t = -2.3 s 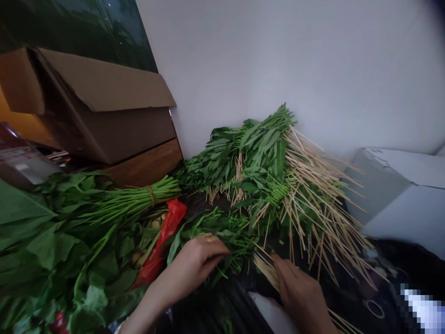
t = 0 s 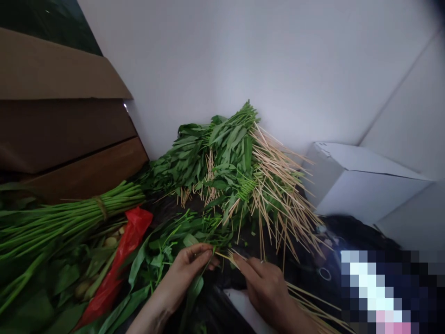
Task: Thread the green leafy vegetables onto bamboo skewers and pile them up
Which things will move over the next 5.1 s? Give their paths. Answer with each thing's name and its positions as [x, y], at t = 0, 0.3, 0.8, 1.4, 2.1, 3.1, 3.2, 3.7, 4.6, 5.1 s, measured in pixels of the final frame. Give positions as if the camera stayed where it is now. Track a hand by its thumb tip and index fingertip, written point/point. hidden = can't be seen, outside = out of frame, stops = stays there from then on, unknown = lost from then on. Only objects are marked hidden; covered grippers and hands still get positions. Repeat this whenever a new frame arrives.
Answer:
bamboo skewer: [233, 261] [234, 261] [235, 263] [235, 264] [231, 264] [242, 259] [242, 258] [239, 260] [236, 262] [234, 263]
leafy green sprig: [197, 282] [196, 284] [198, 283] [201, 284] [211, 295] [215, 286] [215, 285] [212, 285] [212, 286] [212, 290]
leafy green sprig: hidden hidden hidden hidden hidden hidden [206, 258] [203, 269] [203, 274] [208, 283]
left hand: [215, 252]/[217, 253] [216, 253]/[214, 249] [217, 254]/[215, 252] [217, 255]/[215, 253] [226, 262]/[227, 262] [220, 257]/[224, 256] [217, 251]/[220, 251] [215, 248]/[217, 244] [217, 253]/[217, 249] [224, 260]/[222, 261]

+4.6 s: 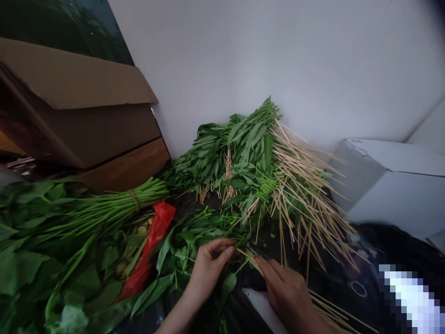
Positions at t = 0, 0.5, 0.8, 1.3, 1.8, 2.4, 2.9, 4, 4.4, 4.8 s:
bamboo skewer: [254, 260] [253, 261] [254, 262] [267, 259] [266, 261] [258, 257] [255, 258] [254, 260] [253, 258] [253, 262]
leafy green sprig: [231, 280] [231, 284] [235, 288] [249, 292] [248, 293] [238, 276] [237, 276] hidden hidden hidden
leafy green sprig: [222, 268] [227, 277] [231, 279] hidden hidden hidden hidden hidden hidden hidden
leafy green sprig: hidden hidden hidden hidden [231, 252] [223, 262] [223, 265] [228, 278] [226, 282] [229, 289]
left hand: [236, 249]/[236, 245] [243, 257]/[241, 258] [250, 262]/[248, 264] [232, 247]/[237, 248] [233, 252]/[239, 248] [231, 240]/[231, 236] [234, 243]/[234, 242] [239, 251]/[238, 251] [242, 251]/[241, 250] [249, 258]/[247, 260]
right hand: [271, 273]/[254, 258] [270, 275]/[253, 262] [269, 276]/[253, 264] [273, 268]/[264, 261] [271, 267]/[263, 260] [272, 269]/[260, 254] [272, 270]/[257, 255] [268, 271]/[256, 259] [266, 272]/[254, 261] [268, 274]/[255, 271]

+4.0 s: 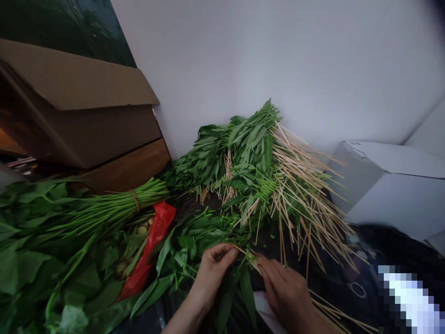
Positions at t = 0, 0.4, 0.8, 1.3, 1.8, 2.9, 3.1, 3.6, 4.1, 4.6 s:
bamboo skewer: [254, 260] [253, 259] [253, 262] [269, 259] [263, 261] [254, 259] [254, 259] [253, 259] [253, 259] [251, 263]
leafy green sprig: [228, 278] [226, 282] [229, 289] hidden hidden hidden hidden hidden hidden hidden
leafy green sprig: hidden hidden hidden hidden [234, 261] [216, 261] [216, 261] [216, 263] [214, 265] [227, 287]
left hand: [239, 251]/[238, 251] [242, 251]/[241, 250] [249, 258]/[247, 260] [232, 251]/[237, 250] [239, 258]/[243, 258] [225, 241]/[222, 238] [225, 241]/[222, 240] [226, 245]/[224, 244] [224, 243]/[223, 241] [244, 262]/[243, 261]
right hand: [268, 271]/[256, 259] [266, 272]/[254, 261] [268, 275]/[255, 271] [278, 271]/[268, 266] [276, 271]/[265, 266] [271, 271]/[258, 261] [270, 271]/[258, 261] [269, 272]/[256, 261] [270, 272]/[255, 263] [267, 276]/[251, 266]

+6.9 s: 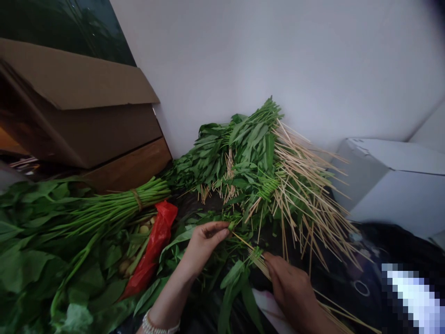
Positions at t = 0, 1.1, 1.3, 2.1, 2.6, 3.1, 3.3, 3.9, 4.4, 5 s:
leafy green sprig: [217, 243] [219, 244] [220, 244] [221, 248] [236, 266] hidden hidden hidden hidden hidden
leafy green sprig: hidden hidden hidden hidden hidden hidden [215, 266] [209, 244] [215, 246] [218, 249]
left hand: [231, 232]/[230, 227] [230, 230]/[232, 228] [230, 230]/[233, 231] [236, 239]/[234, 237] [248, 256]/[248, 255] [214, 251]/[215, 253] [221, 271]/[225, 271] [217, 235]/[220, 233] [224, 228]/[225, 225] [228, 233]/[229, 229]

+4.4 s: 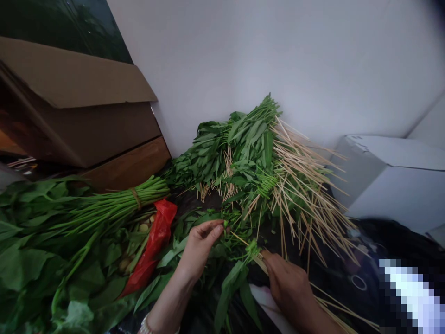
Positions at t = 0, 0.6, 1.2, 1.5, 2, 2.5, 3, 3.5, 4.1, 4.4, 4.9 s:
bamboo skewer: [255, 250] [255, 251] [254, 253] [254, 253] [252, 254] [242, 287] [246, 277] [254, 253] stops
leafy green sprig: [214, 243] [217, 246] [219, 248] [220, 249] [234, 264] hidden hidden hidden hidden hidden hidden
leafy green sprig: hidden hidden hidden hidden hidden hidden [238, 238] [219, 241] [221, 239] [221, 241] [220, 244]
left hand: [223, 226]/[224, 222] [227, 230]/[227, 226] [230, 234]/[231, 231] [230, 237]/[229, 232] [243, 252]/[243, 251] [237, 239]/[241, 238] [241, 241]/[242, 237] [226, 227]/[230, 225] [228, 230]/[232, 228] [227, 231]/[232, 230] [230, 234]/[230, 231]
right hand: [272, 264]/[259, 257] [272, 266]/[259, 257] [272, 267]/[257, 257] [271, 267]/[256, 258] [270, 268]/[255, 259] [267, 294]/[251, 285] [268, 287]/[252, 278] [272, 268]/[259, 264] [272, 265]/[258, 259] stops

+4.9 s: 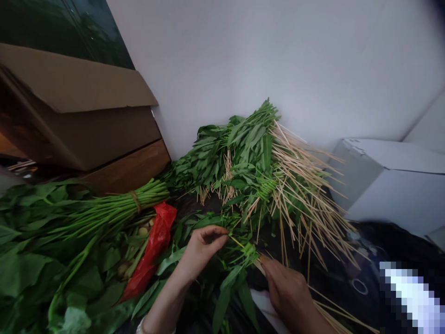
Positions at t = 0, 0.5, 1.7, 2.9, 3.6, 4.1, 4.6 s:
leafy green sprig: [220, 248] [231, 261] hidden hidden hidden hidden hidden
leafy green sprig: hidden hidden hidden hidden hidden [197, 232] [217, 249]
left hand: [230, 237]/[230, 235] [240, 247]/[240, 248] [225, 236]/[226, 231] [227, 241]/[227, 238] [231, 241]/[235, 234] [199, 214]/[195, 196] [226, 235]/[228, 233]

